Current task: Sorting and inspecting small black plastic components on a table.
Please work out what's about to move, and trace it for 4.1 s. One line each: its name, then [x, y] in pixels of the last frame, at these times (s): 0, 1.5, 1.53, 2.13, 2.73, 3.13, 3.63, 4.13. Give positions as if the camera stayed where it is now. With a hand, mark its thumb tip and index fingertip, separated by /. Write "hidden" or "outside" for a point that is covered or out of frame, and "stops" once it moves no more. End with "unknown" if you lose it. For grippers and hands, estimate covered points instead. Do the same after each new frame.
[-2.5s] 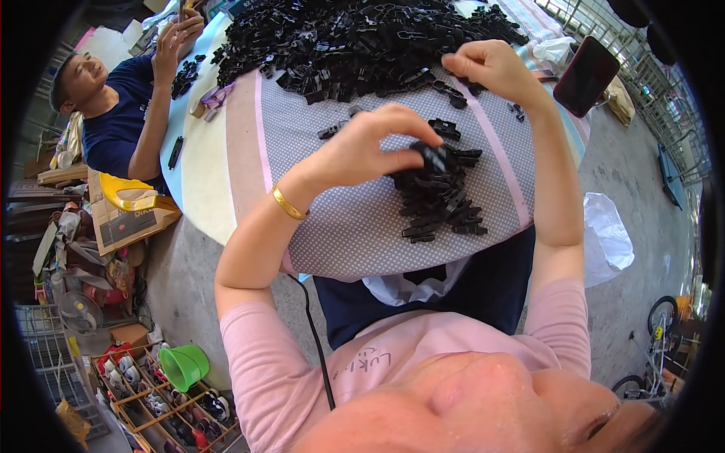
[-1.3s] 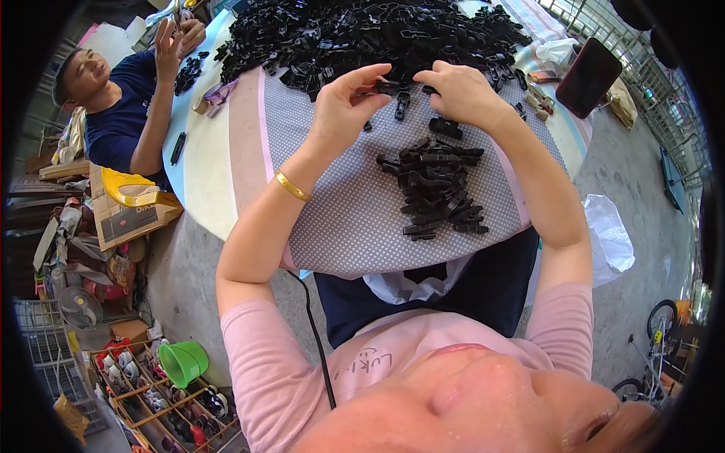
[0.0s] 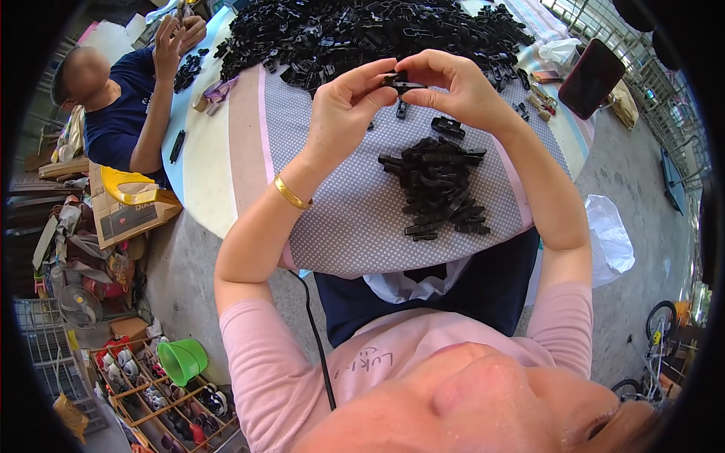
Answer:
black plastic clip: [402, 109] [393, 115] [393, 109] [412, 81] [403, 85] [399, 92] [408, 90] [408, 90]
small black plastic clip lever: hidden [362, 85] [364, 85] [382, 81] [388, 87] [386, 83] hidden hidden
left hand: [388, 93]/[389, 64] [365, 88]/[362, 76] [367, 88]/[364, 75] [369, 82]/[376, 75] [380, 88]/[389, 81] [371, 76]/[381, 82] [387, 88]/[390, 85] [400, 103]/[396, 88]
right hand: [406, 100]/[396, 68] [401, 120]/[393, 110] [400, 116]/[392, 105] [411, 85]/[392, 62] [397, 92]/[395, 78] [399, 96]/[396, 79] [399, 104]/[397, 80] [410, 111]/[400, 80]

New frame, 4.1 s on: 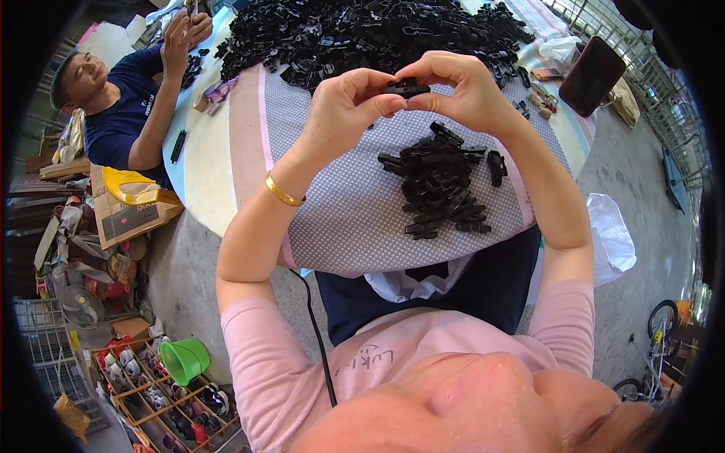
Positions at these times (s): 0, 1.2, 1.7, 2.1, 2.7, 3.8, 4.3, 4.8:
black plastic clip: hidden [418, 67] [422, 74] [398, 87] [408, 84] hidden hidden hidden
small black plastic clip lever: hidden [368, 71] [378, 76] [386, 85] hidden hidden hidden hidden
black plastic clip: hidden hidden hidden hidden hidden [389, 104] [414, 68] [403, 85]
left hand: [398, 102]/[395, 86] [367, 79]/[365, 70] [372, 78]/[375, 75] [374, 82]/[384, 78] [391, 92]/[394, 81] [376, 79]/[375, 59] [388, 95]/[383, 72] [386, 90]/[390, 73]
right hand: [408, 109]/[398, 78] [418, 73]/[416, 64] [422, 64]/[413, 60] [405, 94]/[396, 79] [406, 103]/[398, 72] [403, 103]/[391, 93] [415, 72]/[411, 56] [407, 91]/[394, 77]

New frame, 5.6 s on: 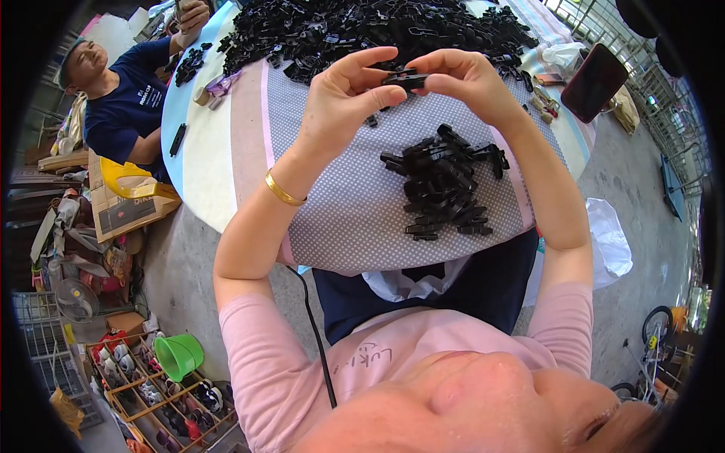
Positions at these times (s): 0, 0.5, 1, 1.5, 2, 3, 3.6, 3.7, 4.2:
black plastic clip: hidden [397, 115] [413, 82] [396, 82] [400, 80] hidden hidden hidden hidden
small black plastic clip lever: hidden [351, 83] [362, 68] [383, 81] hidden hidden hidden hidden hidden
left hand: [397, 96]/[396, 64] [361, 91]/[353, 79] [361, 78]/[356, 68] [384, 90]/[385, 63] [391, 90]/[386, 61] [363, 87]/[348, 82] [383, 81]/[386, 79] [389, 86]/[388, 80] [397, 97]/[395, 82]
right hand: [420, 79]/[404, 70] [407, 120]/[393, 110] [411, 76]/[402, 63] [399, 91]/[394, 75] [403, 91]/[399, 66] [407, 98]/[392, 80] [400, 92]/[399, 76] [402, 91]/[400, 72] [413, 102]/[402, 75]

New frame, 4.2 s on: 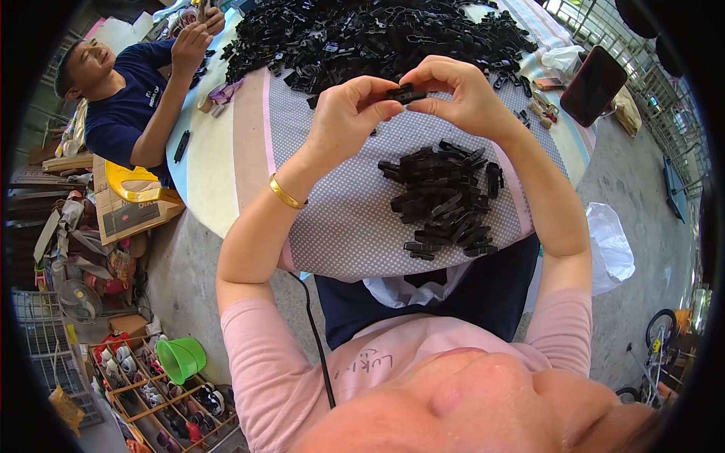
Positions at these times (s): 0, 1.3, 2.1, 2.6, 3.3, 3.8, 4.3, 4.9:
black plastic clip: [406, 95] [413, 153] [413, 153] [413, 153] [413, 153] hidden hidden hidden
black plastic clip: hidden [432, 96] [399, 97] [396, 98] [403, 100] [406, 159] hidden hidden
left hand: [395, 105]/[393, 90] [342, 94]/[337, 84] [389, 102]/[390, 89] [375, 85]/[384, 93] [394, 109]/[393, 97] [412, 177]/[421, 148] [335, 102]/[335, 91] [378, 91]/[385, 96]
right hand: [411, 110]/[400, 83] [429, 103]/[426, 86] [403, 103]/[399, 91] [401, 105]/[395, 89] [409, 121]/[398, 87] [420, 79]/[414, 69] [399, 117]/[399, 105] [402, 111]/[394, 94]

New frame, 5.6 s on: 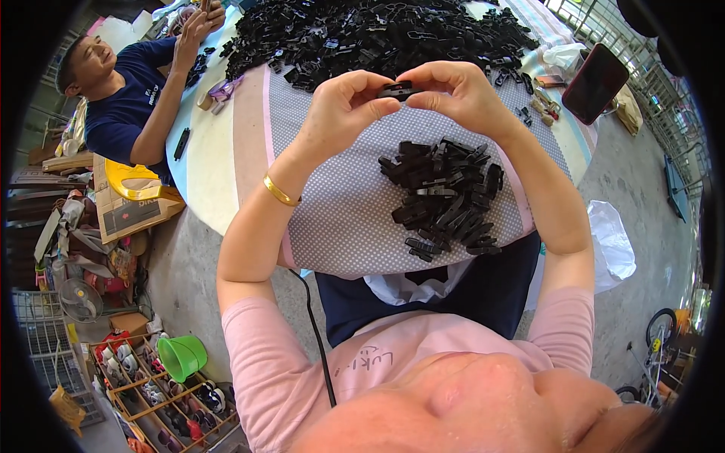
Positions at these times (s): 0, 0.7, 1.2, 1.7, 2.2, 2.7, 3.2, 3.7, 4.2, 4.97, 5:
small black plastic clip lever: hidden [380, 98] [383, 85] [389, 89] [391, 84] hidden hidden hidden hidden hidden hidden
black plastic clip: hidden [415, 85] [422, 88] [393, 91] [403, 85] [423, 133] hidden hidden hidden hidden hidden
black plastic clip: hidden hidden hidden hidden hidden hidden hidden [466, 66] [394, 87] stops
small black plastic clip lever: hidden hidden hidden hidden hidden hidden [362, 97] [391, 92] [388, 86] hidden hidden
left hand: [390, 106]/[390, 90] [373, 100]/[378, 86] [373, 88]/[376, 76] [382, 95]/[389, 85] [389, 97]/[388, 84] [415, 148]/[422, 122] [362, 104]/[351, 95] [388, 97]/[389, 85] [392, 99]/[393, 78] [387, 99]/[387, 65] [387, 99]/[388, 64]
right hand: [410, 105]/[397, 81] [417, 92]/[415, 78] [415, 83]/[412, 72] [403, 86]/[401, 79] [406, 98]/[399, 65] [429, 62]/[417, 53] [444, 83]/[421, 72] [463, 55]/[467, 46] [403, 93]/[395, 84] [404, 108]/[395, 79] [403, 108]/[395, 78]

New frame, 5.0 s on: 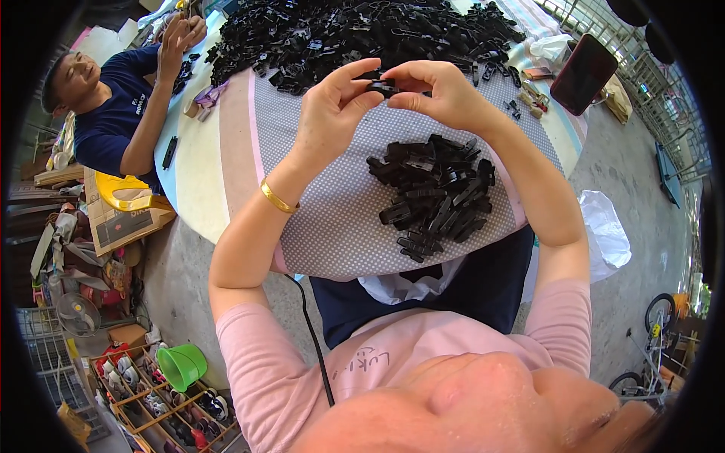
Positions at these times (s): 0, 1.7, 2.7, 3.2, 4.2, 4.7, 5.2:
black plastic clip: hidden hidden hidden [444, 90] [400, 88] [385, 80] [385, 92]
left hand: [374, 98]/[373, 63] [372, 81]/[374, 72] [388, 90]/[393, 79] [414, 161]/[422, 151] [369, 91]/[371, 87] [372, 81]/[380, 75] [372, 84]/[380, 81]
right hand: [391, 106]/[381, 76] [412, 76]/[399, 61] [402, 95]/[390, 72] [443, 96]/[442, 77] [410, 90]/[398, 78] [396, 79]/[386, 73] [396, 89]/[387, 79]

